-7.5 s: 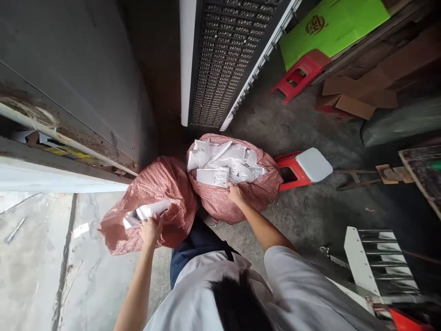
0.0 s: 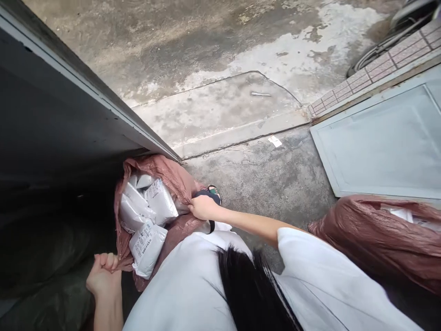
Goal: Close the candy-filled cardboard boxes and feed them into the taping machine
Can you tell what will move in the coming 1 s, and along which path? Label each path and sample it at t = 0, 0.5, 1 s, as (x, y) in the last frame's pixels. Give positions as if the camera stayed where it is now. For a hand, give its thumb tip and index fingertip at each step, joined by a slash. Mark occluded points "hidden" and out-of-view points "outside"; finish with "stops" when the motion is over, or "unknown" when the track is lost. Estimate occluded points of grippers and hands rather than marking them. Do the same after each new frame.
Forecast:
red woven sack of white parcels: (153, 219) (152, 182) (141, 207)
left hand: (103, 248)/(102, 263) (154, 176)/(157, 180) (147, 190)/(138, 183)
right hand: (188, 205)/(193, 208) (183, 196)/(189, 192) (182, 224)/(191, 209)

